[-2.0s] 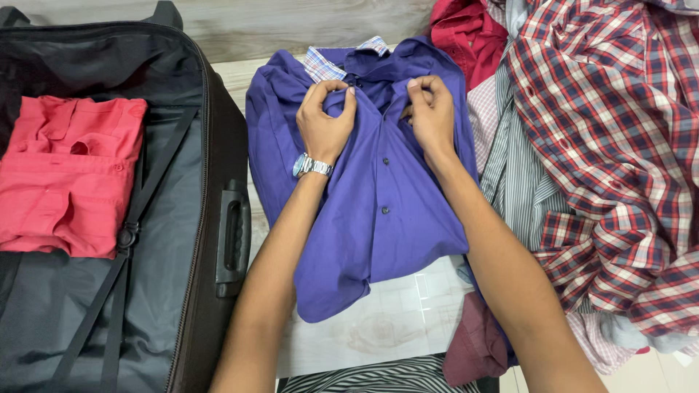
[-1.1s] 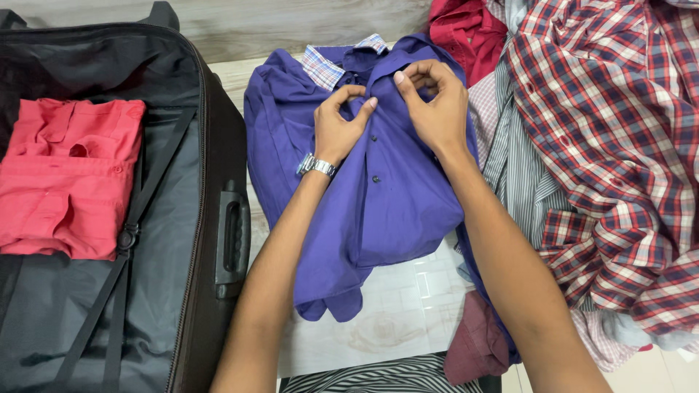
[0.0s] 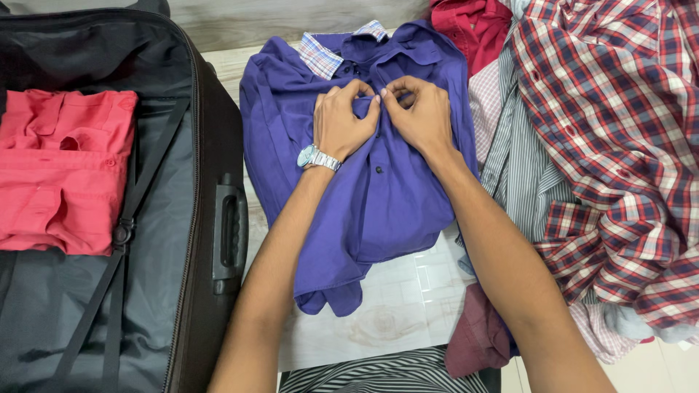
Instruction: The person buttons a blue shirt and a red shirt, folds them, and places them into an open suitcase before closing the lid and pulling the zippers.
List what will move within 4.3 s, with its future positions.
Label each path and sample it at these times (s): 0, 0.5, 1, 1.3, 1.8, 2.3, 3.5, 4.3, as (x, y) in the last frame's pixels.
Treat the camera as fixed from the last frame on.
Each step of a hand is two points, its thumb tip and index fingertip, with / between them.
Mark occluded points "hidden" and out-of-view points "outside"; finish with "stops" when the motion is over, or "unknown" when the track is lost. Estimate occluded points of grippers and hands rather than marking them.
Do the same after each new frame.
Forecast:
blue-purple shirt with plaid collar: (363, 172) (363, 173) (367, 168) (373, 163) (372, 162) (367, 163) (366, 161) (368, 154)
left hand: (378, 100)/(370, 96) (372, 93)/(369, 87) (351, 77)/(349, 77) (359, 80)/(344, 48) (369, 95)/(379, 92) (381, 105)/(379, 83) (373, 92)/(372, 91) (328, 77)/(339, 74)
right hand: (384, 92)/(390, 90) (381, 87)/(380, 90) (416, 66)/(413, 72) (434, 50)/(437, 52) (419, 53)/(433, 43) (384, 94)/(393, 93) (387, 96)/(394, 99) (452, 44)/(454, 48)

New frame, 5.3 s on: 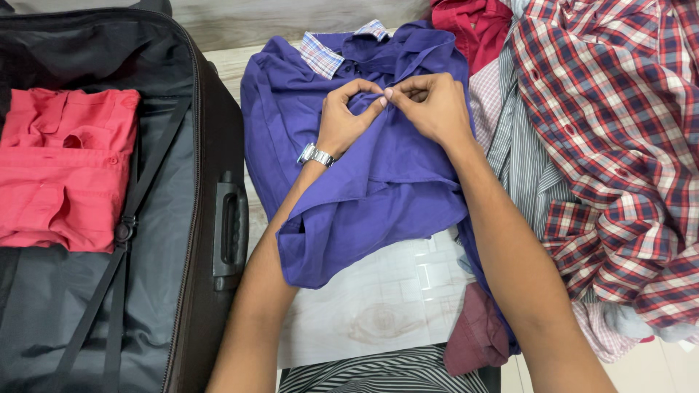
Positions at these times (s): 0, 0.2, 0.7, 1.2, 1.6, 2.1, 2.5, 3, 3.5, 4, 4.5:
blue-purple shirt with plaid collar: (366, 158) (367, 158) (366, 158) (367, 159) (366, 158) (365, 157) (364, 154) (366, 156) (366, 175) (362, 168) (366, 180)
left hand: (385, 101)/(378, 95) (383, 101)/(377, 94) (385, 95)/(382, 90) (377, 96)/(378, 95) (374, 92)/(373, 93) (378, 96)/(375, 94) (378, 97)/(378, 96) (358, 90)/(363, 91) (381, 164)/(385, 172) (340, 36)/(337, 29) (357, 65)/(335, 49)
right hand: (387, 91)/(395, 89) (391, 90)/(397, 89) (394, 84)/(401, 85) (389, 88)/(393, 91) (384, 89)/(383, 91) (393, 91)/(395, 90) (392, 89)/(385, 94) (407, 78)/(407, 89) (447, 179)/(427, 175) (386, 125)/(382, 88) (398, 137)/(394, 136)

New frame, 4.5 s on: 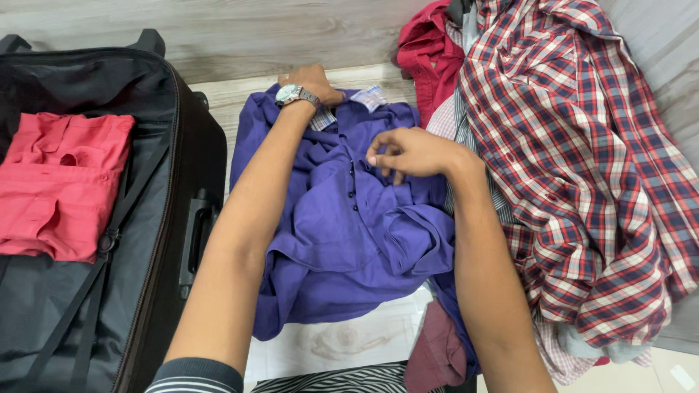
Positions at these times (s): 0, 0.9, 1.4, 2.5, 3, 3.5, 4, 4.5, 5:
blue-purple shirt with plaid collar: (349, 202) (349, 210) (358, 213) (429, 207) outside (595, 213) (587, 209) (667, 202) (575, 164)
left hand: (341, 97)/(321, 82) (362, 11)/(379, 20) (390, 104)/(383, 87) (362, 47)/(310, 35) unknown
right hand: (373, 162)/(371, 161) (363, 135)/(364, 93) (394, 105)/(369, 108) (434, 243)/(441, 144) outside (588, 143)/(620, 65) (595, 134)/(619, 66) (501, 164)/(509, 112) (254, 225)/(240, 186)

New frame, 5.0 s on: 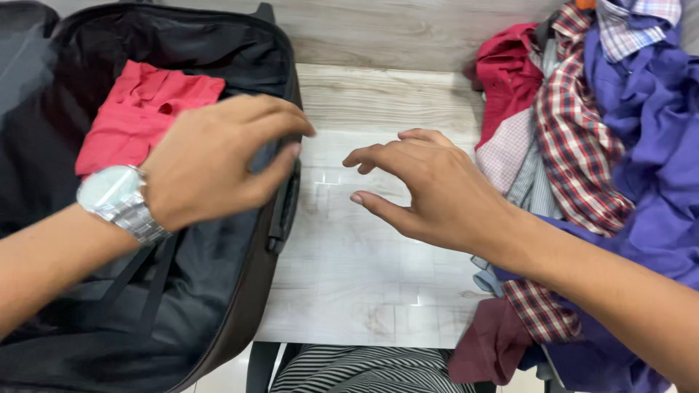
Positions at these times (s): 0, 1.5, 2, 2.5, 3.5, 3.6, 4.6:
coral red embroidered shirt: (142, 120) (196, 83) (422, 110) (483, 55) (416, 166) (415, 169) (443, 139)
left hand: (292, 155)/(301, 133) (142, 118)/(148, 73) (352, 77)/(382, 62) (411, 27)/(420, 22) (372, 123)/(355, 110) (380, 123)/(363, 110) (390, 105)/(368, 80)
right hand: (354, 201)/(348, 163) (250, 37)/(243, 23) (547, 53)/(516, 33) (542, 42)/(536, 22) (452, 123)/(466, 106) (456, 121)/(466, 112) (507, 100)/(512, 65)

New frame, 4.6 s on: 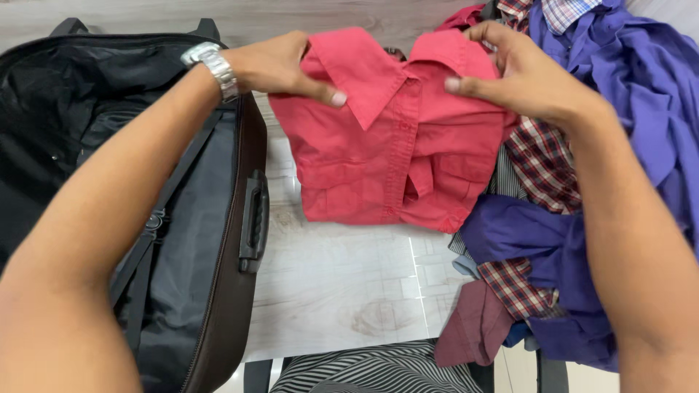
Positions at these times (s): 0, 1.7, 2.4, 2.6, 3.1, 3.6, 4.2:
coral red embroidered shirt: (393, 136) (380, 199) (374, 208) (375, 210) (371, 205) stops
left hand: (337, 105)/(312, 80) (259, 43)/(252, 35) (380, 67)/(366, 55) (380, 86)/(365, 77) (368, 103)/(367, 93) (371, 91)/(369, 88) (372, 94)/(373, 89)
right hand: (456, 86)/(458, 47) (469, 75)/(485, 48) (390, 72)/(394, 70) (386, 101)/(394, 94) (390, 104)/(397, 97) (392, 87)/(395, 87) (389, 90)/(388, 77)

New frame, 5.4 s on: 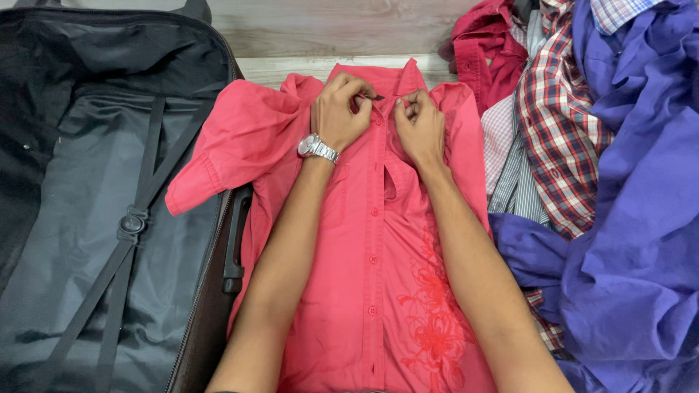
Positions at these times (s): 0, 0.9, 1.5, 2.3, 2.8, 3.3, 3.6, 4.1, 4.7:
left hand: (364, 100)/(368, 97) (378, 123)/(377, 117) (379, 121)/(372, 114) (382, 129)/(379, 116) (382, 128)/(382, 121) (382, 122)/(380, 118) stops
right hand: (398, 101)/(404, 105) (401, 99)/(404, 98) (386, 128)/(386, 113) (393, 128)/(395, 120) (396, 128)/(395, 119) (392, 127)/(393, 118) stops

